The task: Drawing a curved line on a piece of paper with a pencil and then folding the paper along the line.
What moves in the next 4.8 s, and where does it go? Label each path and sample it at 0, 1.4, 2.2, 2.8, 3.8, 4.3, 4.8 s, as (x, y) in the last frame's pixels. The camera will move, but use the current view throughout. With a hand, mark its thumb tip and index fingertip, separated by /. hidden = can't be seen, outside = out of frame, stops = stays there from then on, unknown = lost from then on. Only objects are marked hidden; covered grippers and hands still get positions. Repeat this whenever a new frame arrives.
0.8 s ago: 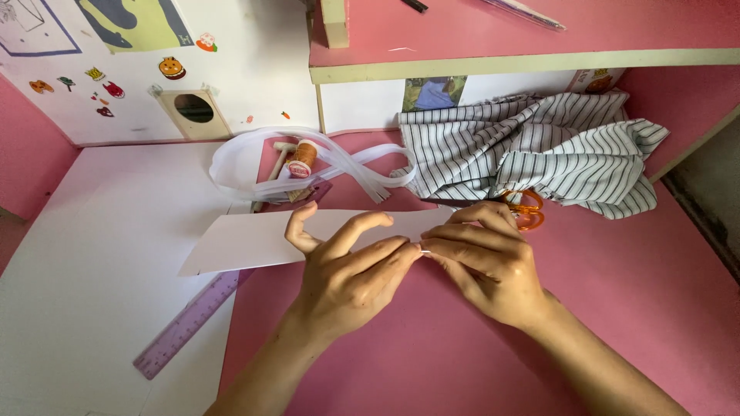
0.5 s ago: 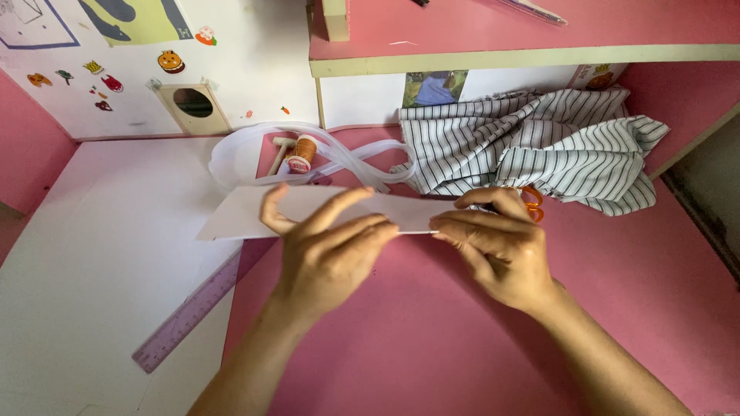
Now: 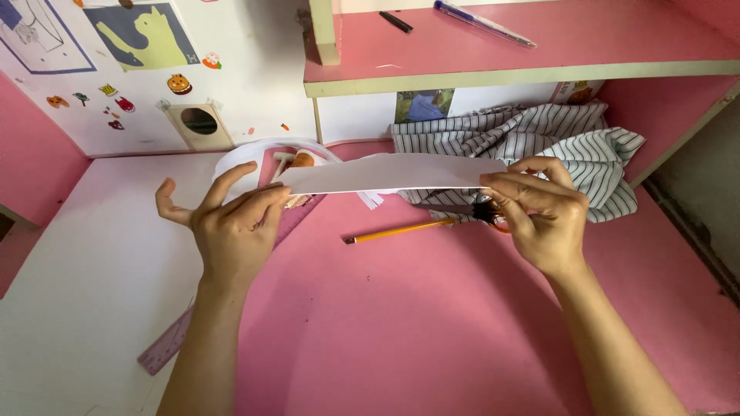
folded white paper with a curved pencil line: (387, 176) (362, 236) (354, 252) (372, 288) (351, 279) (361, 290) (409, 277)
left hand: (291, 189)/(296, 199) (251, 181)/(251, 183) (361, 221)/(362, 211) (387, 250)/(388, 249) (363, 242)/(364, 245) (389, 256)/(389, 258) (312, 227)/(315, 228)
right hand: (491, 185)/(484, 186) (467, 197)/(466, 203) (444, 207)/(443, 207) (409, 251)/(408, 247) (408, 252)/(414, 231) (404, 259)/(404, 263) (445, 237)/(438, 247)

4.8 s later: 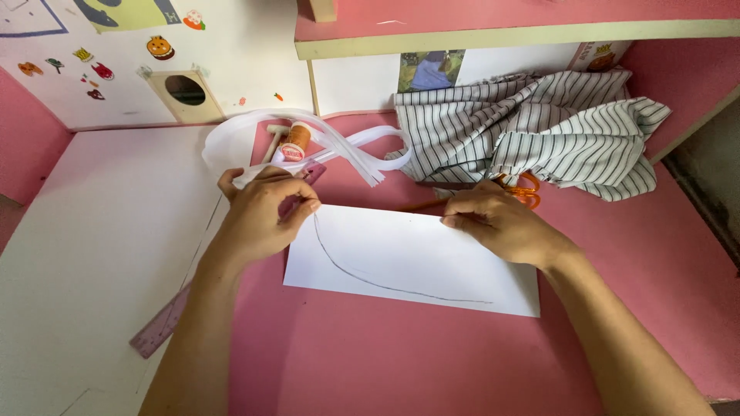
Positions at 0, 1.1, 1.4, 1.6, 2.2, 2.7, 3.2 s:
folded white paper with a curved pencil line: (410, 259) (381, 276) (353, 257) (351, 256) (378, 289) (382, 258) (326, 174)
left hand: (307, 206)/(311, 207) (387, 237)/(383, 234) (352, 222)/(346, 222) (347, 222)/(342, 225) (349, 272)/(355, 265) (367, 270)/(355, 258) (315, 175)/(322, 178)
right hand: (450, 216)/(442, 227) (415, 237)/(395, 226) (448, 221)/(432, 219) (454, 213)/(447, 218) (461, 186)/(470, 193) (468, 177)/(474, 150) (514, 204)/(493, 183)

